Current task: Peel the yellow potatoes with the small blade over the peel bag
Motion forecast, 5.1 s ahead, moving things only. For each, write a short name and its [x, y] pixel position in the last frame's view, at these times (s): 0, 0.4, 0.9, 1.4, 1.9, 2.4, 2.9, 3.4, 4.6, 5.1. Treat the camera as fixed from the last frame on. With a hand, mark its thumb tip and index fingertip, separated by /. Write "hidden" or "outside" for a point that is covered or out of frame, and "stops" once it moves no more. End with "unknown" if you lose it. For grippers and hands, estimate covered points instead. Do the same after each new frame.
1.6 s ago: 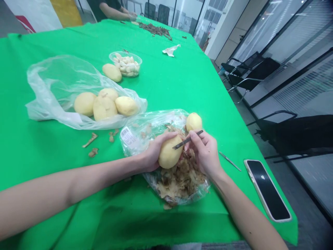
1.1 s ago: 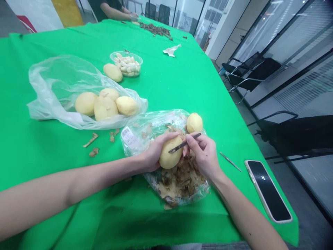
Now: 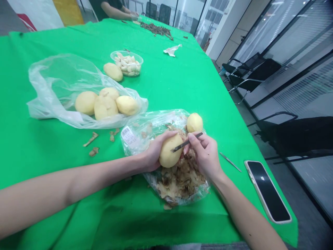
small dark metal blade: [187, 142] [184, 144] [183, 145] [186, 144] [183, 146] [182, 148] [186, 144] [184, 147] [183, 150] [186, 146]
right hand: [188, 134]/[185, 142] [185, 136]/[184, 147] [184, 137]/[183, 148] [185, 136]/[184, 146] [184, 138]/[183, 148] [183, 142]/[181, 149] [188, 138]/[187, 147] [185, 145]/[183, 151] [180, 148]/[180, 156] [188, 140]/[186, 149]

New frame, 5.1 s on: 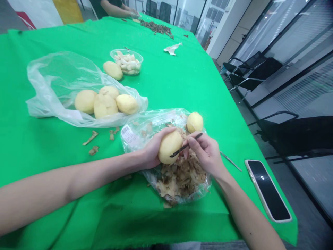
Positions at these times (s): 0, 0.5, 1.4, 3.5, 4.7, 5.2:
small dark metal blade: [186, 145] [186, 147] [182, 151] [190, 150] [196, 132] [195, 133]
right hand: [188, 138]/[186, 148] [187, 143]/[181, 150] [180, 149]/[180, 157] [188, 142]/[187, 153] [202, 124]/[198, 130] [200, 126]/[196, 132]

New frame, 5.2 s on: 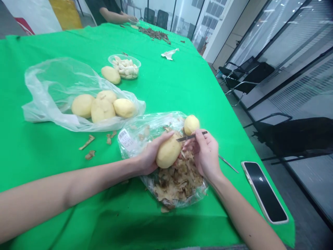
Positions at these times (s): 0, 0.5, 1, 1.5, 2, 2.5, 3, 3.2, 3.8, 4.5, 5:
small dark metal blade: [192, 136] [190, 136] [189, 137] [191, 137] [189, 139] [188, 139] [188, 140] [188, 140] [190, 138] [187, 141] [189, 139]
right hand: [196, 129]/[193, 135] [194, 130]/[190, 137] [192, 131]/[190, 138] [193, 130]/[191, 137] [191, 132]/[189, 138] [190, 133]/[188, 140] [190, 132]/[189, 140] [190, 133]/[188, 141] [191, 130]/[190, 139] [188, 134]/[187, 144] [190, 131]/[189, 141]

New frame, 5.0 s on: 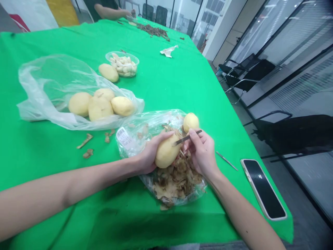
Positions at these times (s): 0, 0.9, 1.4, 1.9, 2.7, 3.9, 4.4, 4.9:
small dark metal blade: [188, 137] [185, 140] [185, 141] [183, 142] [188, 156] [184, 141] [182, 143] [186, 141]
right hand: [188, 129]/[188, 139] [187, 132]/[186, 142] [186, 133]/[184, 142] [186, 133]/[184, 141] [183, 155]/[176, 153] [187, 133]/[184, 142] [185, 135]/[182, 143] [189, 133]/[186, 140]

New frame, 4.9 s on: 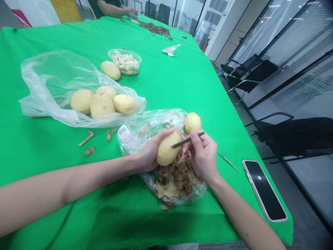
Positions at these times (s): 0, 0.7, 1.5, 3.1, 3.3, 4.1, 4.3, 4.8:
left hand: [176, 128]/[182, 147] [176, 128]/[181, 155] [176, 129]/[182, 154] [180, 131]/[183, 148] [180, 132]/[183, 148] [178, 131]/[183, 148] [179, 130]/[183, 150] [179, 131]/[182, 153]

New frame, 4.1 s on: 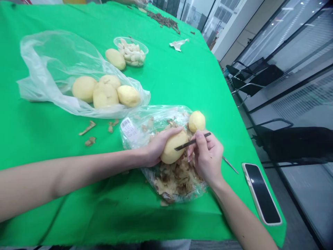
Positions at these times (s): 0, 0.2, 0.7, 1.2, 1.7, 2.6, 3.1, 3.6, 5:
left hand: [182, 128]/[187, 146] [183, 128]/[187, 148] [183, 128]/[186, 151] [183, 128]/[184, 153] [183, 128]/[185, 157] unknown
right hand: [197, 132]/[193, 142] [195, 132]/[191, 142] [193, 133]/[190, 143] [192, 134]/[190, 144] [191, 134]/[189, 144] [191, 132]/[188, 142] [194, 129]/[189, 137] [195, 129]/[190, 134] [192, 132]/[187, 140]

